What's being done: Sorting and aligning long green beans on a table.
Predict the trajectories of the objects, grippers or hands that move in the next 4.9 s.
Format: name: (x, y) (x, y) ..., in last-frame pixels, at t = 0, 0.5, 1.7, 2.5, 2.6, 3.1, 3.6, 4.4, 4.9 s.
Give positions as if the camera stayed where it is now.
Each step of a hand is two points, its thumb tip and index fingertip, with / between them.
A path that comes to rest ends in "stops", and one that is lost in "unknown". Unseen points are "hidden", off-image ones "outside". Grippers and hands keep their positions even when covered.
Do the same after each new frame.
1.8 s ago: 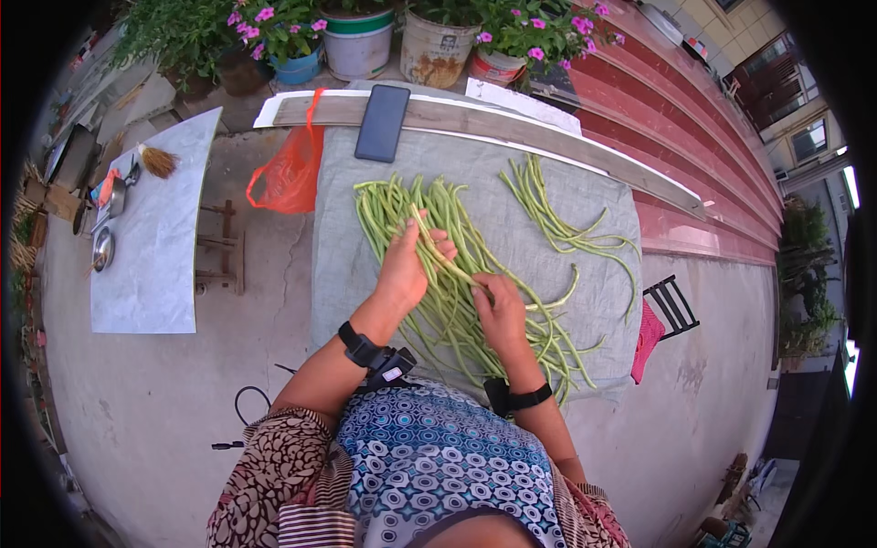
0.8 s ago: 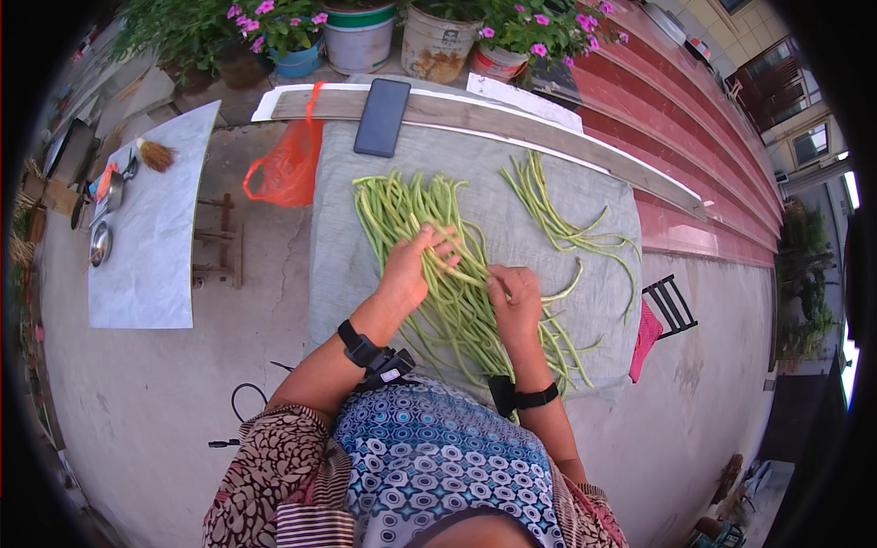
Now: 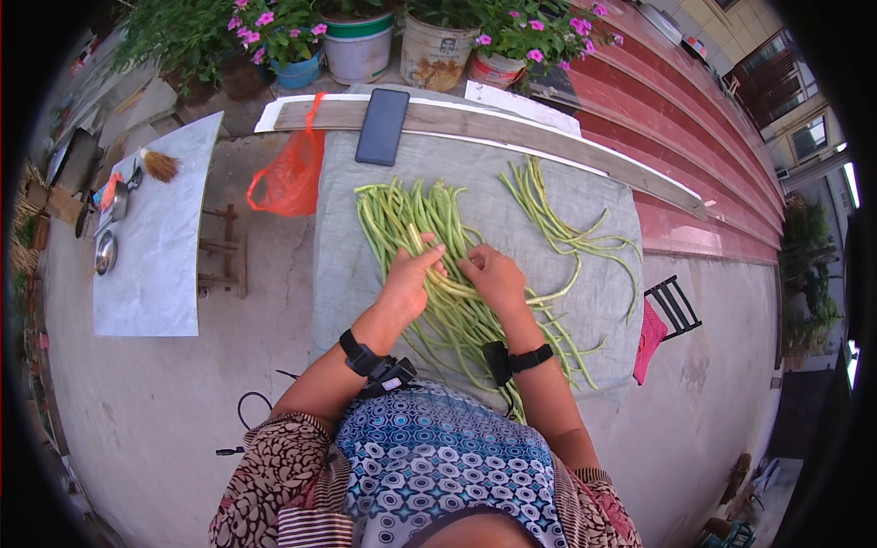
right hand: (467, 264)/(474, 258) (486, 272)/(492, 263) (476, 273)/(479, 269) (473, 293)/(474, 282) (471, 295)/(471, 285) (472, 264)/(474, 259) (474, 293)/(471, 280) (455, 275)/(461, 261) (485, 282)/(489, 266)

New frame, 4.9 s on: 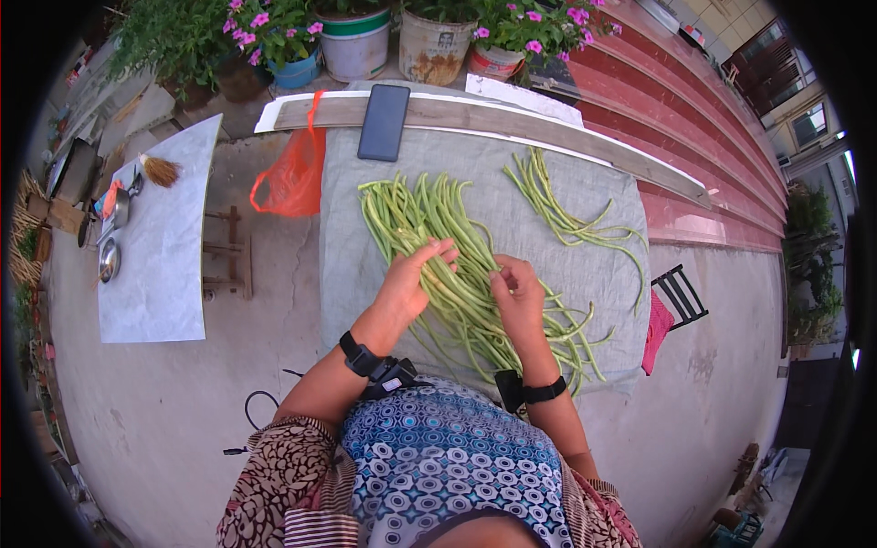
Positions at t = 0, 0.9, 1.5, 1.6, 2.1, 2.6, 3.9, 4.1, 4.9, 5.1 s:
bunch of long green beans: (463, 295) (470, 270) (532, 249) (545, 243) (576, 237) (575, 236) (561, 222) stops
left hand: (436, 244)/(436, 241) (452, 212)/(457, 223) (547, 199)/(550, 213) (563, 188)/(567, 206) (561, 146)/(569, 163) (533, 174)/(537, 178) (429, 219)/(430, 214) (426, 230)/(428, 225) (427, 231)/(444, 226) (435, 233)/(449, 227)
right hand: (493, 278)/(497, 262) (488, 300)/(501, 262) (508, 310)/(525, 280) (521, 313)/(533, 289) (607, 352)/(616, 339) (639, 312)/(661, 281) (524, 203)/(553, 178) (494, 224)/(499, 213) (481, 251)/(486, 238) (487, 241)/(494, 232)

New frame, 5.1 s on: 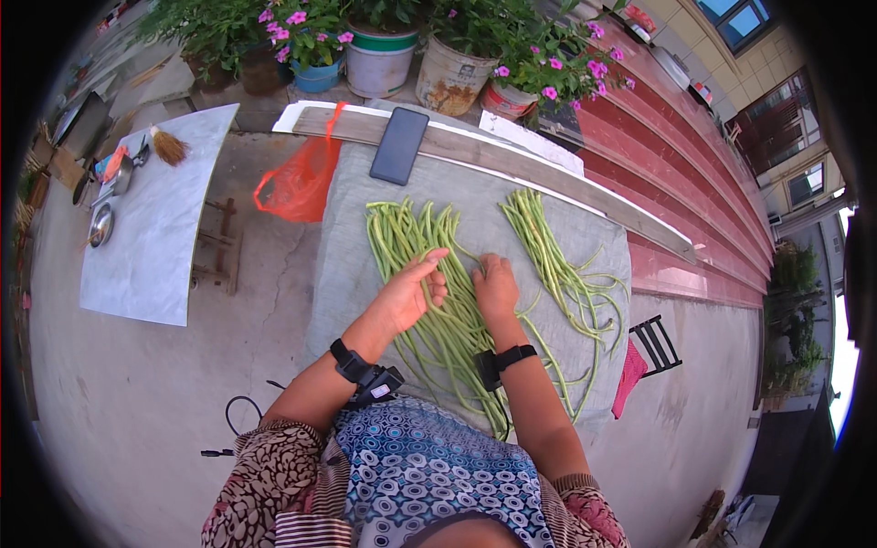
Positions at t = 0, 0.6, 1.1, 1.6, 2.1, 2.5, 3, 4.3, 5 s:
bunch of long green beans: (499, 282) (453, 293) (442, 314) (439, 309) (443, 314) (442, 314) (435, 307) (432, 314) (439, 317)
left hand: (432, 258)/(446, 254) (420, 245)/(444, 245) (410, 252)/(422, 257) (409, 254)/(420, 253) (414, 257)/(430, 260) (419, 257)/(429, 258) (404, 257)/(412, 253) (406, 263)/(408, 264) (406, 264)/(409, 265)
right hand: (478, 272)/(486, 264) (460, 299)/(466, 295) (466, 284)/(472, 276) (480, 290)/(482, 282) (457, 324)/(460, 314) (456, 290)/(463, 281) (450, 295)/(452, 286) (443, 284)/(446, 282) (447, 304)/(447, 297)

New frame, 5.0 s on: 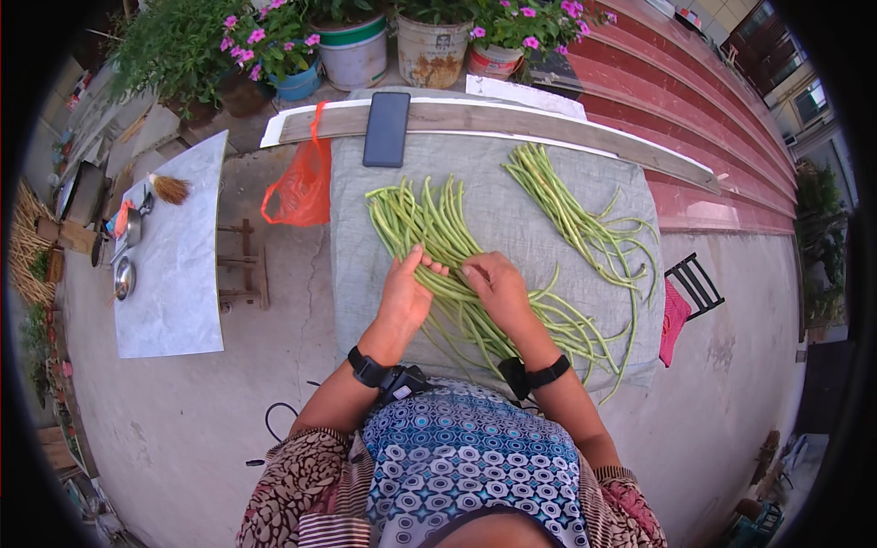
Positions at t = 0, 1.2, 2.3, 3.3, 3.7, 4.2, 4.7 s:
bunch of long green beans: (460, 293) (463, 285) (471, 298) (474, 287) stops
left hand: (417, 246)/(420, 246) (421, 242)/(427, 234) (436, 246)/(437, 245) (435, 243)/(441, 237) stops
right hand: (467, 278)/(466, 271) (482, 295)/(484, 290) (492, 300)/(494, 294) (497, 301)/(495, 291) (502, 303)/(501, 292) (507, 295)/(505, 286) (501, 305)/(500, 296)

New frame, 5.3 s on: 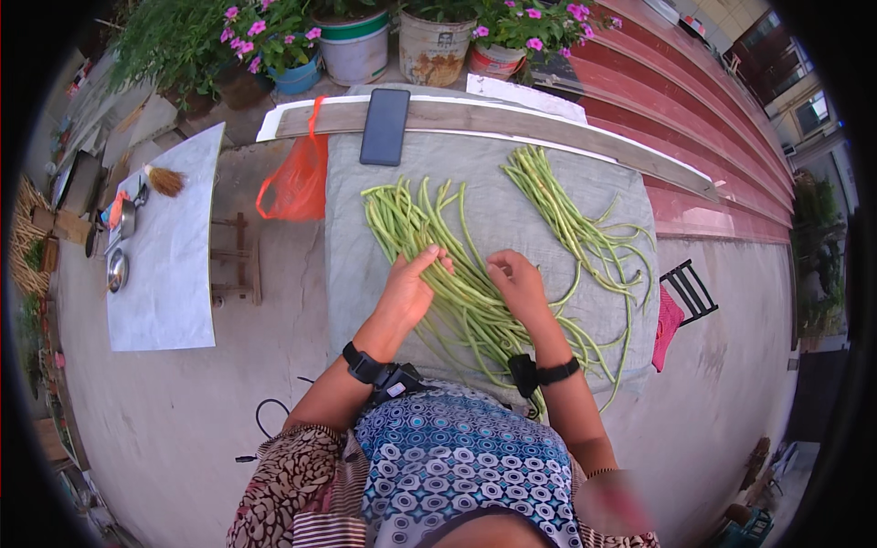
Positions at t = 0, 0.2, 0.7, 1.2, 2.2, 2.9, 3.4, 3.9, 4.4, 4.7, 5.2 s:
bunch of long green beans: (469, 295) (470, 292) (463, 288) (468, 295) (469, 288) (466, 281) (460, 285) (529, 256) (533, 275) (588, 246) (565, 241)
left hand: (434, 248)/(433, 242) (432, 251)/(433, 245) (431, 247)/(433, 242) (434, 253)/(432, 241) (430, 252)/(431, 244) (426, 243)/(431, 237) (431, 237)/(440, 231) (528, 211)/(536, 207) (500, 205)/(504, 206) (516, 174)/(523, 175) (516, 163)/(525, 170)
right hand: (491, 270)/(493, 264) (485, 257)/(491, 250) (487, 294)/(478, 278) (475, 256)/(476, 245) (491, 282)/(488, 269) (492, 292)/(490, 281) (475, 294)/(476, 275) (525, 315)/(537, 291) (579, 353)/(584, 337) (653, 322)/(658, 302) (532, 327)/(545, 298)

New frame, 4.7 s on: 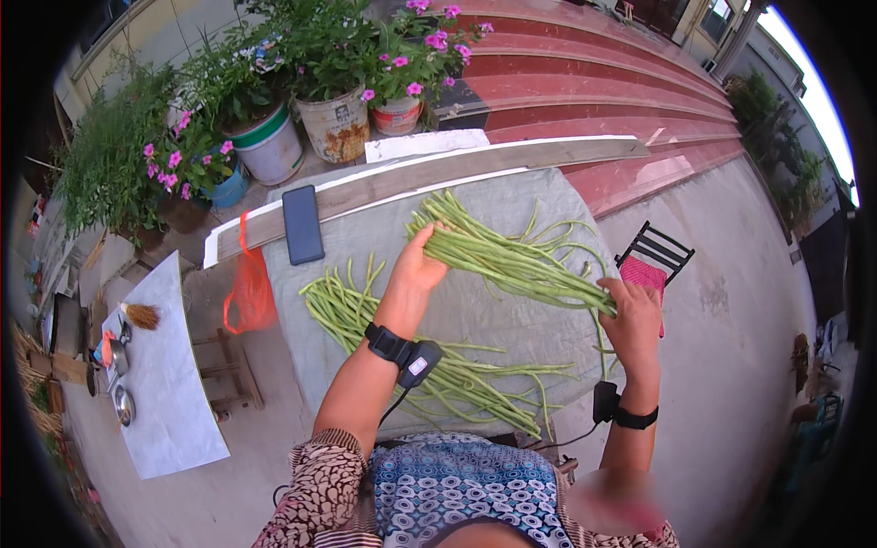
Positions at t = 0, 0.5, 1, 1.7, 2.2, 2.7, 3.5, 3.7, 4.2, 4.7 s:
bunch of long green beans: (514, 267) (498, 269) (473, 278) (473, 278) hidden hidden hidden hidden hidden hidden
small bunch of long green beans: hidden hidden hidden hidden (391, 305) (392, 288) (375, 345) (375, 351) (378, 353) (385, 372)
left hand: (428, 226)/(435, 224) (429, 214)/(441, 216) (367, 232)/(370, 233) (348, 328)/(358, 319) (359, 328)/(368, 319) (355, 315)/(359, 304) (337, 311)/(354, 300) (332, 316)/(349, 308) (287, 319)/(297, 318) (333, 326)/(339, 322)
right hand: (606, 312)/(602, 292) (495, 359)/(496, 330) (453, 360)/(448, 341) (382, 306)/(394, 295) (373, 302)/(385, 300) (388, 297)/(391, 294) (380, 350)/(378, 340) (378, 366)/(381, 357) (472, 362)/(466, 347) (408, 314)/(415, 311)

